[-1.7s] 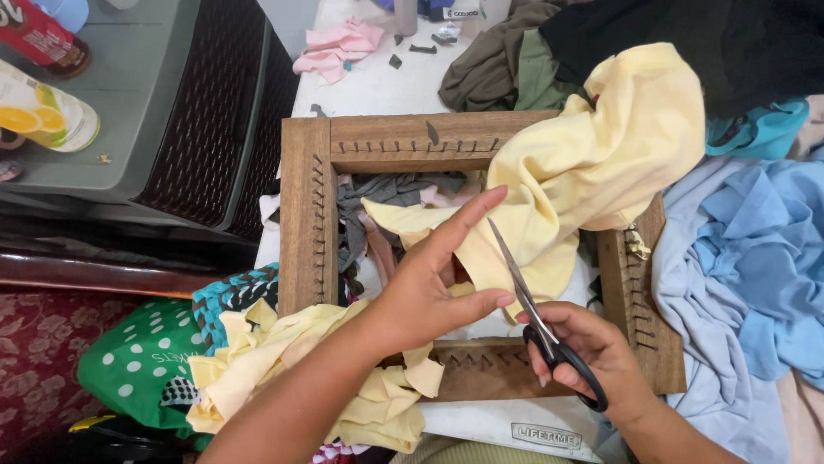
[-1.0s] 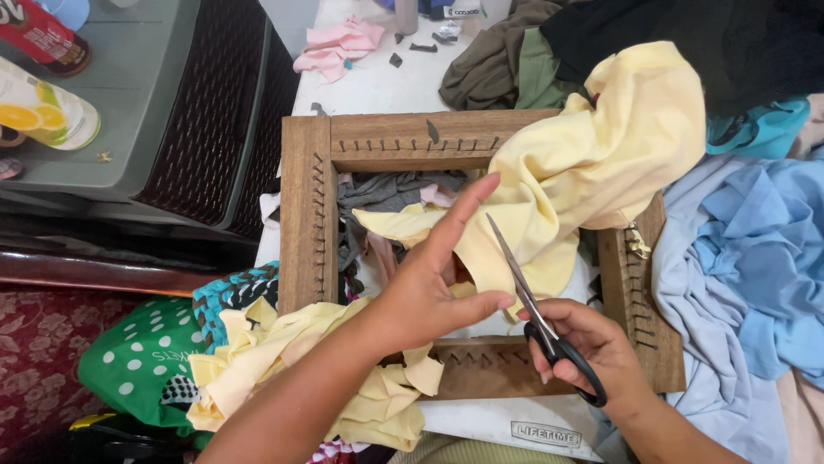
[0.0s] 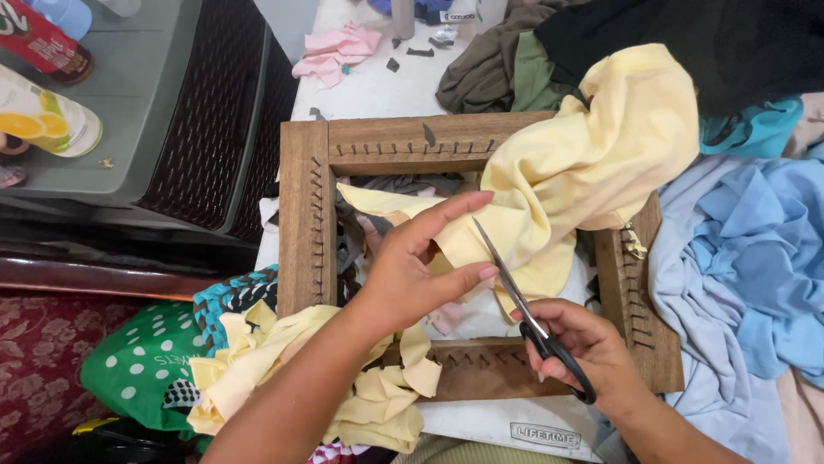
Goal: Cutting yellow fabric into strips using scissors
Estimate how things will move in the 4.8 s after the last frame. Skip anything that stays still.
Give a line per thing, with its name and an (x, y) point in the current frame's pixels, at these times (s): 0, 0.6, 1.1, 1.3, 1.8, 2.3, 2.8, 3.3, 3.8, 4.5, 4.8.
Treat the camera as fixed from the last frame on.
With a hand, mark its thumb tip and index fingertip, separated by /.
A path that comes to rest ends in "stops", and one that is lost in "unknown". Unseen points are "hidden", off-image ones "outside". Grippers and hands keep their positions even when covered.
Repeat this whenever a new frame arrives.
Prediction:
left hand: (490, 271)/(485, 198) (496, 280)/(472, 179) (495, 287)/(482, 181) (494, 283)/(475, 174) (500, 298)/(485, 183) (498, 298)/(481, 178) (510, 312)/(495, 189) (488, 275)/(492, 198) (491, 279)/(473, 172) (494, 286)/(476, 175) (498, 298)/(484, 180)
right hand: (547, 367)/(518, 315) (558, 362)/(527, 310) (559, 369)/(519, 320) (557, 366)/(520, 316) (564, 364)/(517, 320) (562, 363)/(524, 314) (562, 363)/(520, 315) (562, 361)/(524, 308) stops

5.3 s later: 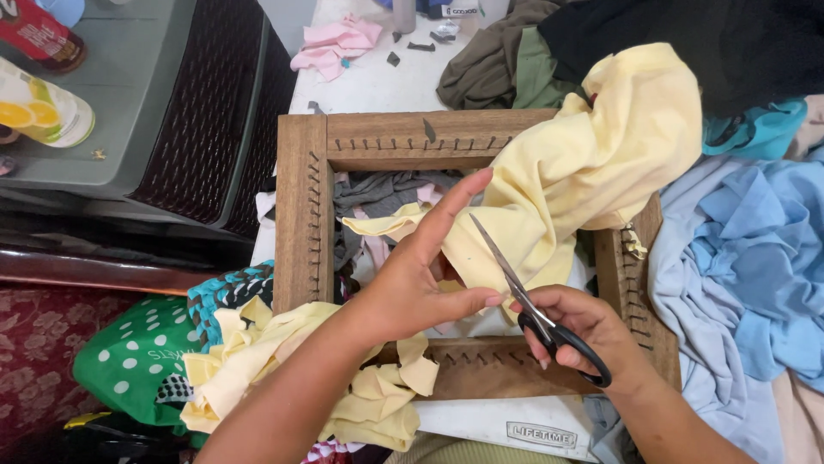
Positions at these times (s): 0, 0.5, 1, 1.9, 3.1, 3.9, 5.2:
left hand: (497, 298)/(483, 177) (487, 267)/(486, 189) (500, 286)/(486, 184) (505, 300)/(487, 180) (493, 263)/(494, 195) (493, 270)/(482, 179) (501, 293)/(490, 177)

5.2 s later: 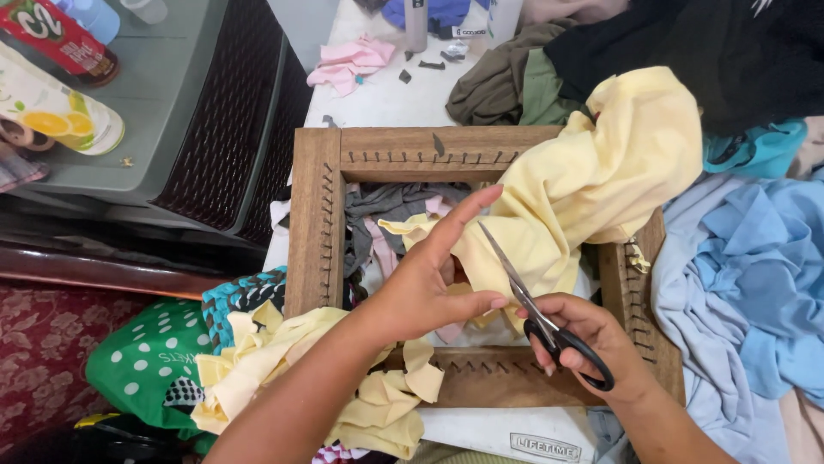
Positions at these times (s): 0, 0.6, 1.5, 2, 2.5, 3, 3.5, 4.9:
left hand: (506, 302)/(497, 190) (489, 268)/(489, 198) (498, 283)/(492, 193) (493, 281)/(481, 186) (507, 305)/(497, 190) (497, 286)/(490, 191) stops

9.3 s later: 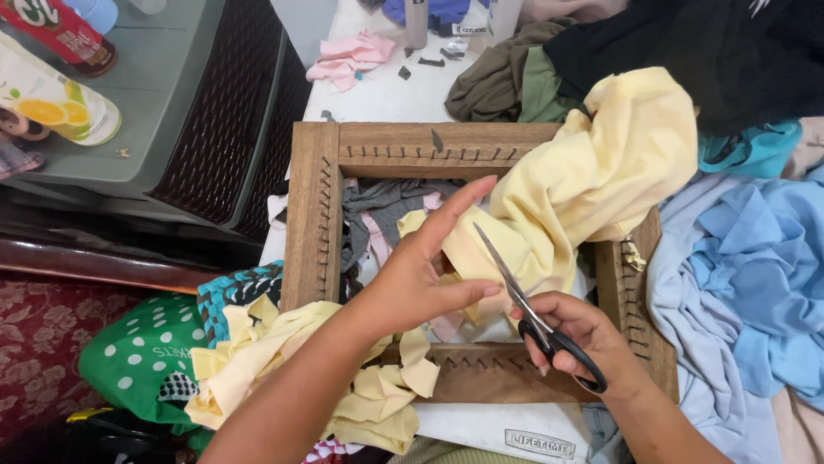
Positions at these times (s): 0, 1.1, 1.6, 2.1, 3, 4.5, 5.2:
black-handled scissors: (529, 313) (526, 311) (529, 314) (530, 314) (534, 309) (537, 312) (556, 287)
left hand: (498, 287)/(489, 183) (487, 267)/(469, 169) (496, 287)/(477, 173) (504, 303)/(492, 178) (493, 264)/(473, 178) (500, 305)/(508, 196) (498, 288)/(509, 214)
right hand: (562, 361)/(519, 316) (558, 358)/(520, 310) (565, 360)/(521, 313) (565, 363)/(520, 316) (567, 362)/(534, 307) (579, 363)/(523, 316) (582, 340)/(541, 299)

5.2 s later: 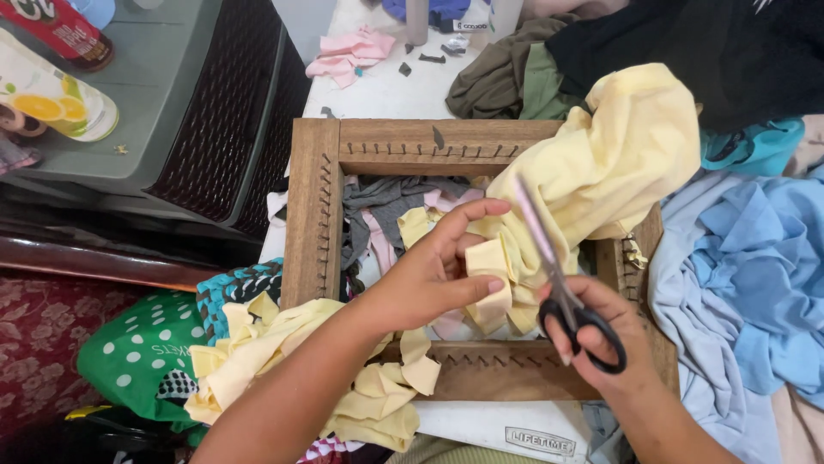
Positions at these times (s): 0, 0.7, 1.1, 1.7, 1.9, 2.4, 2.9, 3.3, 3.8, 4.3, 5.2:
black-handled scissors: (559, 284) (565, 289) (539, 304) (587, 277) (594, 276) (561, 297) (569, 309) (566, 306) (560, 307) (556, 299) (542, 277)
left hand: (501, 285)/(512, 211) (513, 358)/(539, 235) (508, 349)/(547, 242) (509, 327)/(520, 328) (514, 318)/(527, 316) (508, 266)/(512, 278) (460, 211)/(471, 229) (469, 218)/(482, 232) (510, 274)/(491, 290) (512, 277)/(487, 289) (520, 298)/(516, 294)
right hand: (585, 337)/(544, 295) (524, 334)/(546, 284) (516, 321)/(534, 287) (541, 316)/(566, 281) (546, 312)/(571, 280) (555, 347)/(540, 303) (616, 354)/(549, 324) (612, 347)/(546, 324) (608, 342)/(540, 325) (617, 330)/(537, 320) (529, 287)/(539, 255)

